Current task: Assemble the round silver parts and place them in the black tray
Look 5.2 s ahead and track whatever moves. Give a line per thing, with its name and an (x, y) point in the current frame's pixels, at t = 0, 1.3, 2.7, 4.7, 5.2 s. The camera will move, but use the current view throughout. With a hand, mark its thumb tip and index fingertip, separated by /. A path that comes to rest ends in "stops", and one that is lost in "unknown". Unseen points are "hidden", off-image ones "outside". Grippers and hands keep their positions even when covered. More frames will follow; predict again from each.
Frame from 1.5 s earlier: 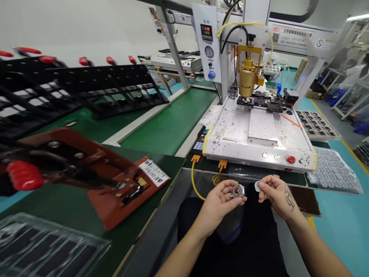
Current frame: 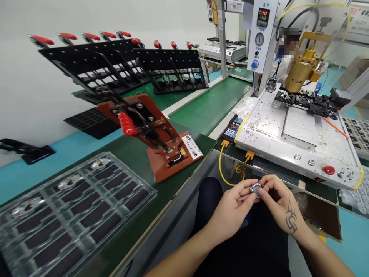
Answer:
round silver watch case: (256, 190) (244, 188) (172, 158) hidden hidden
round silver watch case: (99, 164) (99, 164) (99, 164) (99, 164) (89, 167)
small grey round disc: (257, 192) (244, 188) (172, 158) hidden hidden
left hand: (259, 194)/(261, 182) (244, 189)/(245, 184) (176, 161)/(177, 153) unknown
right hand: (260, 188)/(264, 196) (248, 196)/(240, 182) (188, 153)/(188, 147) unknown

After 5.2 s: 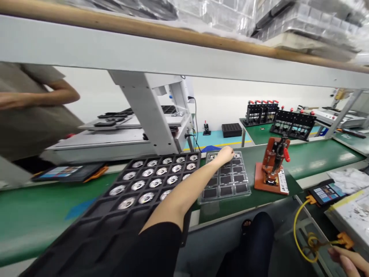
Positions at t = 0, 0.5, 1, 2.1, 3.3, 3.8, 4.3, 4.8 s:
round silver watch case: (234, 155) (269, 179) outside outside hidden outside stops
left hand: (237, 154)/(235, 150) (267, 177)/(265, 177) outside outside outside outside outside outside

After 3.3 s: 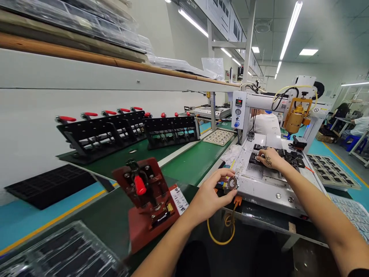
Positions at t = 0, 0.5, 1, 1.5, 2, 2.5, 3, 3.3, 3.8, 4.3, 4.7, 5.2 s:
round silver watch case: (232, 183) (257, 219) (259, 232) (259, 231) (258, 232) (263, 231) (251, 229) (251, 233) (251, 231) (252, 233) stops
small grey round disc: hidden hidden (256, 209) hidden hidden hidden hidden hidden hidden (301, 182) stops
clear plastic film strip: hidden hidden (258, 211) (263, 217) (276, 225) (269, 218) (256, 217) (259, 217) (258, 217) (275, 231) (258, 217) (256, 217)
left hand: (234, 190)/(235, 178) (255, 226)/(257, 214) (258, 242)/(262, 228) (258, 242)/(264, 228) (257, 244)/(262, 231) (261, 242)/(263, 229) (249, 241)/(255, 228) (248, 243)/(254, 231) stops
right hand: (257, 156)/(259, 157) (323, 200)/(331, 205) (272, 221)/(265, 217) (265, 221)/(261, 217) (293, 217)/(289, 214) (278, 208)/(274, 206) (261, 223)/(256, 215) (264, 228)/(256, 221) (262, 229)/(256, 225) (303, 182)/(303, 183) (262, 218)/(257, 218) (258, 224)/(253, 221)

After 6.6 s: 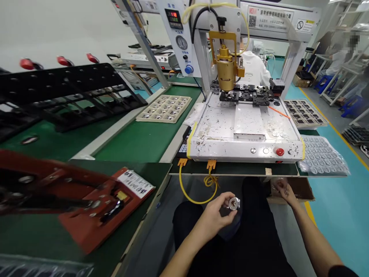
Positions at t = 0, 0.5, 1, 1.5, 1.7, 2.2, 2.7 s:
round silver watch case: (234, 203) (220, 199) (210, 203) (212, 205) (213, 206) (215, 207) (206, 199)
small grey round disc: hidden (243, 190) (227, 195) (215, 207) (214, 208) (216, 208) (206, 199)
left hand: (233, 212)/(235, 199) (226, 205)/(220, 191) (203, 206)/(211, 191) (206, 210)/(215, 192) (207, 211)/(215, 193) (215, 212)/(219, 194) (206, 205)/(205, 194)

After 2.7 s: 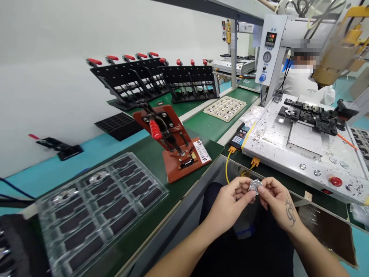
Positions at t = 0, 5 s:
round silver watch case: (98, 177) (104, 172)
left hand: (256, 192)/(254, 182) (120, 171)/(116, 172)

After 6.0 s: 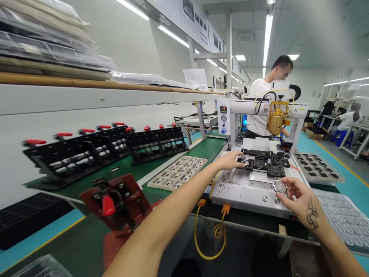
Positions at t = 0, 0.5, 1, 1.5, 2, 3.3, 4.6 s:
round silver watch case: (243, 161) (242, 150) (210, 177) (218, 211) (239, 222) (214, 238) (201, 250)
round silver watch case: (280, 186) (259, 163) (252, 162) (245, 161) (245, 161) hidden hidden
small grey round disc: hidden hidden hidden hidden (295, 185) (255, 224) (221, 253)
left hand: (244, 165)/(245, 157) (245, 155)/(243, 148) (215, 181)/(215, 170) (219, 221)/(219, 205) (239, 234)/(237, 216) (221, 244)/(226, 228) (209, 253)/(219, 238)
right hand: (276, 193)/(279, 183) (257, 167)/(260, 162) (243, 164)/(246, 164) (303, 186)/(305, 185) (295, 183)/(298, 184) (256, 220)/(259, 218) (222, 246)/(230, 254)

